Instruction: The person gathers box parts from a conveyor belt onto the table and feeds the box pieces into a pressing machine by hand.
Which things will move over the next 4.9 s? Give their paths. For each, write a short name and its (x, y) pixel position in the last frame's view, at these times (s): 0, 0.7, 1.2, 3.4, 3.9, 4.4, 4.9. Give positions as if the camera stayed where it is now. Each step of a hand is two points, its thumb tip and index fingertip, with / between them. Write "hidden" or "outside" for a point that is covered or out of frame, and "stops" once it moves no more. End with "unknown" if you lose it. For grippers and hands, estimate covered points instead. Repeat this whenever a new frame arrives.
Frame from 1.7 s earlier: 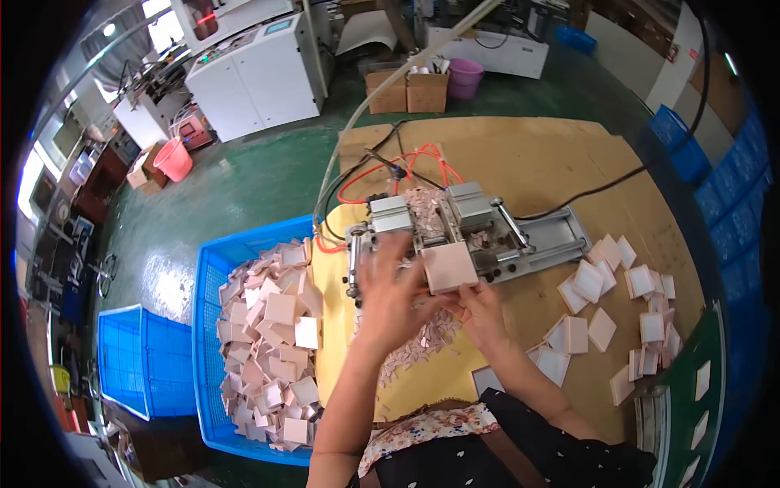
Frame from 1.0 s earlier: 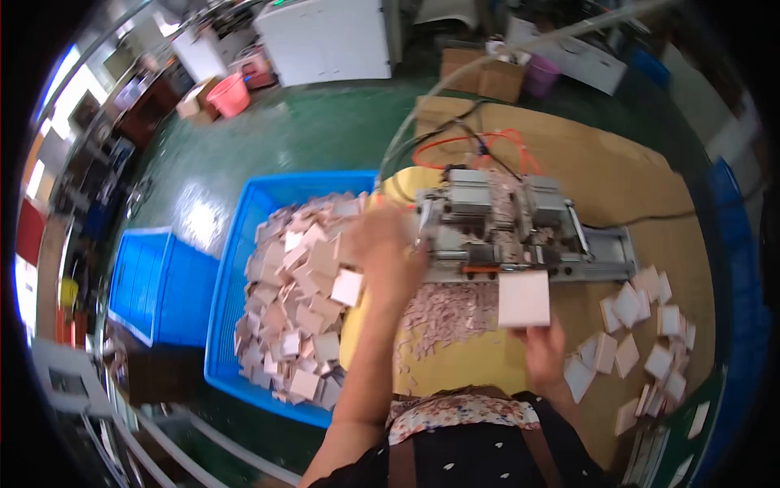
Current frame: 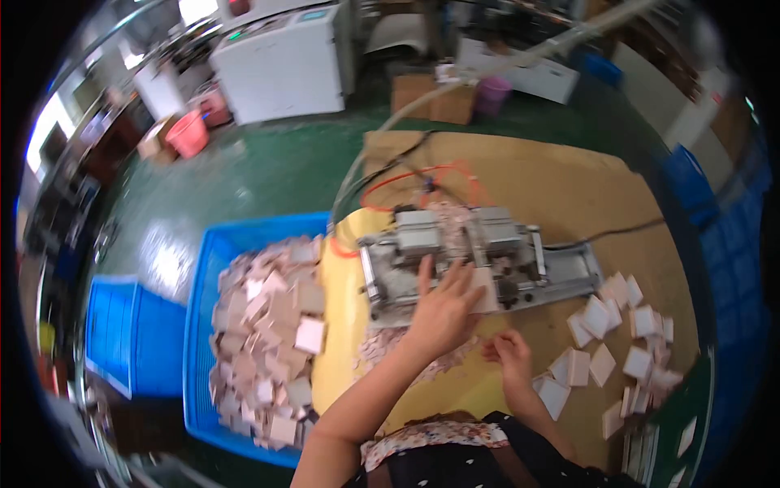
pink box piece: (479, 290) (285, 338) hidden hidden hidden hidden hidden
left hand: (477, 316)/(482, 289) (329, 340)/(310, 321) (281, 289)/(279, 277) unknown
right hand: (495, 338)/(491, 338) (464, 368)/(466, 368) (472, 365)/(473, 365) unknown

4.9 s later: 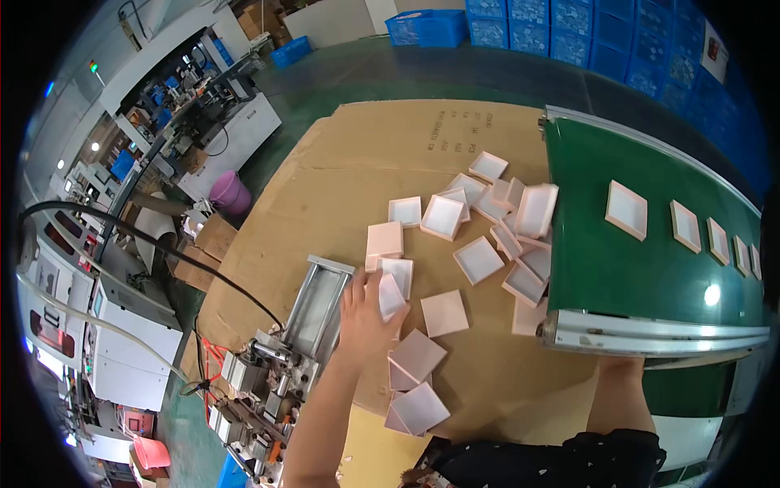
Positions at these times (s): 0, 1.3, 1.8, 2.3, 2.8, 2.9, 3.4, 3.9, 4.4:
pink box piece: (390, 296) (340, 406) (277, 419) (278, 427) hidden hidden hidden hidden hidden
pink box piece: hidden (391, 350) (328, 378) (248, 423) (261, 429) (263, 427) hidden hidden hidden
pink box piece: hidden hidden (328, 457) (328, 457) (328, 457) (328, 460) (265, 425) (257, 424) hidden
pink box piece: hidden hidden hidden hidden hidden hidden (297, 479) (295, 476) (238, 449)
pink box piece: hidden hidden hidden hidden hidden hidden (291, 452) (291, 452) (304, 441)
left hand: (402, 311)/(378, 273) (353, 424)/(314, 402) (285, 446)/(264, 435) (274, 449)/(246, 436) (281, 444)/(259, 434) (280, 443)/(258, 431) (275, 458)/(241, 442) (271, 447)/(239, 433) (278, 443)/(255, 428)
right hand: (593, 313)/(594, 295) (398, 346)/(396, 335) (329, 371)/(326, 366) (272, 422)/(242, 417) (299, 452)/(272, 442) (330, 465)/(312, 459) (280, 429)/(281, 429) (326, 476)/(322, 470) (302, 440)/(299, 431)

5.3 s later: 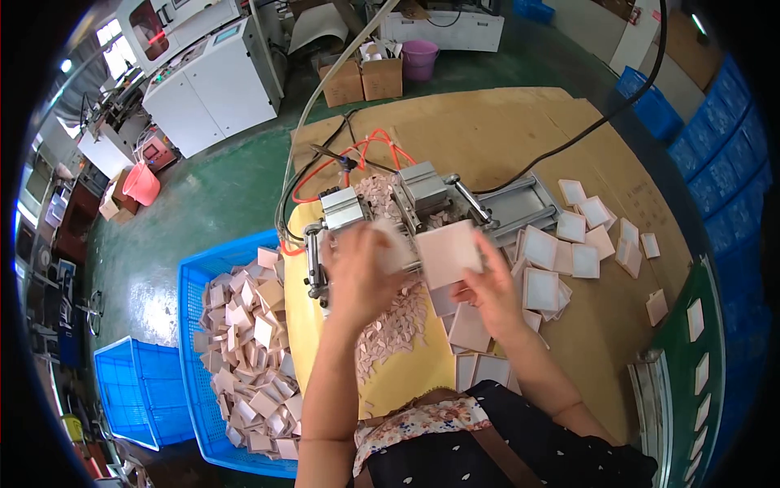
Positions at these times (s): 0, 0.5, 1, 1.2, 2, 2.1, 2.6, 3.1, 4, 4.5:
pink box piece: (447, 254) (416, 251) hidden hidden hidden hidden hidden hidden hidden hidden
pink box piece: (470, 327) (464, 329) (398, 257) (410, 252) hidden hidden hidden hidden hidden hidden
pink box piece: hidden hidden (461, 332) (461, 332) (413, 252) (419, 252) hidden hidden hidden hidden
pink box piece: hidden hidden hidden hidden (441, 287) (441, 293) (412, 253) (289, 262) hidden hidden
pink box piece: hidden hidden hidden hidden hidden hidden hidden (449, 298) (394, 307) (415, 252)
pink box piece: hidden hidden hidden hidden hidden hidden hidden hidden (472, 329) (494, 271)
left hand: (398, 275)/(378, 242) (414, 280)/(413, 250) (376, 285)/(347, 248) (412, 283)/(407, 258) (413, 283)/(408, 253) (416, 281)/(409, 246) (412, 287)/(406, 259) (352, 290)/(325, 250) (393, 342)/(391, 310) (414, 281)/(407, 252)
right hand: (466, 270)/(473, 236) (447, 328)/(460, 295) (410, 281)/(401, 251) (426, 287)/(432, 270) (432, 303)/(432, 299) (441, 321)/(442, 315) (432, 269)/(428, 271) (451, 303)/(461, 280) (469, 359)/(474, 325) (507, 292)/(509, 268)

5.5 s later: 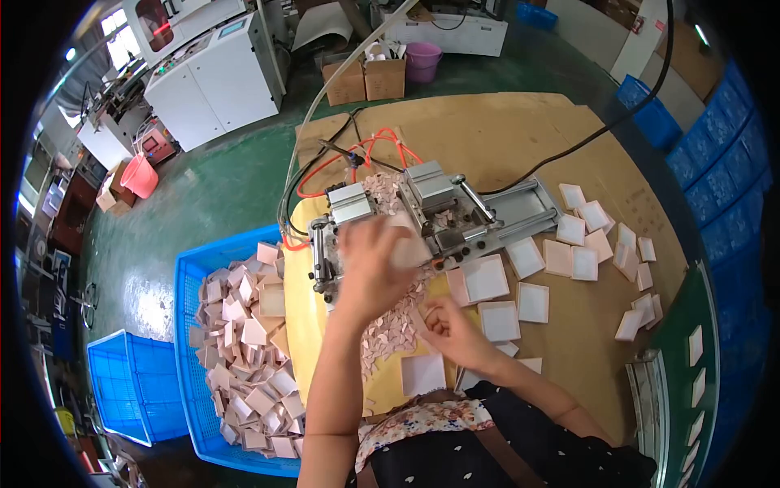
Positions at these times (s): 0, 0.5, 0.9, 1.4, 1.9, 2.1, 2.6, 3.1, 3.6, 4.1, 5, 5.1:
pink box piece: (424, 320) (419, 244) (424, 244) (378, 240) hidden hidden hidden hidden hidden hidden hidden hidden
pink box piece: (485, 278) (485, 278) (480, 275) (432, 255) (428, 248) (347, 245) hidden hidden hidden hidden hidden hidden
pink box piece: hidden hidden hidden hidden (474, 278) (444, 282) (423, 249) hidden hidden hidden hidden hidden
pink box piece: hidden hidden hidden hidden (467, 269) (467, 269) (460, 284) (401, 261) (419, 254) hidden hidden hidden
pink box piece: (423, 373) (423, 373) (423, 373) (423, 373) (423, 373) (423, 373) (423, 373) (423, 373) (408, 370) (419, 250) hidden hidden
pink box piece: (498, 321) (498, 321) (498, 321) (498, 321) (498, 321) (498, 321) (498, 321) (498, 321) (498, 321) (498, 321) (421, 249) (424, 249)
left hand: (408, 270)/(401, 237) (422, 277)/(422, 249) (422, 279)/(415, 245) (383, 275)/(362, 233) (423, 276)/(422, 246) (368, 271)/(344, 231) (421, 279)/(417, 246) (396, 290)/(377, 248) (419, 273)/(412, 245) stops
right hand: (432, 331)/(434, 301) (448, 279)/(456, 244) (497, 302)/(501, 294) (461, 269)/(455, 247) (481, 305)/(477, 292) (460, 301)/(457, 295) (450, 296)/(470, 274) (425, 274)/(413, 255) (410, 387)/(405, 379) (434, 274)/(433, 268) (449, 327)/(459, 320) (466, 358)/(477, 347)

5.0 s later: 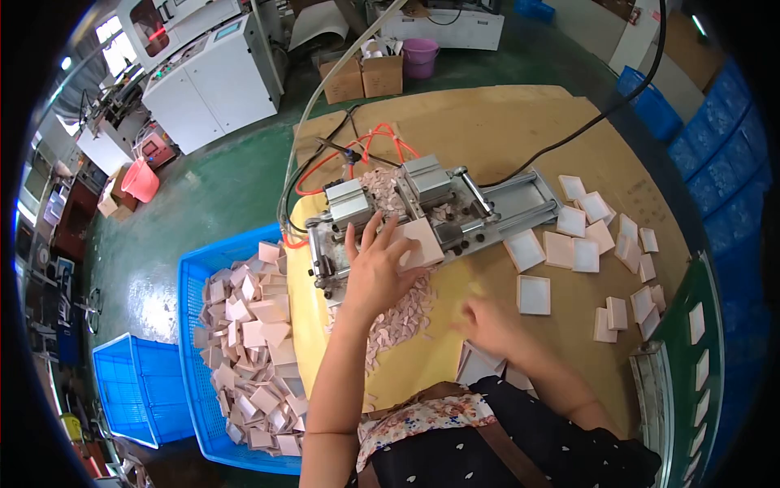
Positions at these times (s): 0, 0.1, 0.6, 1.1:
pink box piece: (487, 354) (483, 340) (411, 247) (404, 235)
pink box piece: hidden hidden (480, 367) (466, 350)
left hand: (417, 272)/(411, 245) (417, 271)/(413, 242) (408, 280)/(395, 241) (399, 266)/(388, 228)
right hand: (450, 321)/(460, 313) (467, 352)/(478, 340) (429, 263)/(422, 260) (465, 328)/(469, 326)

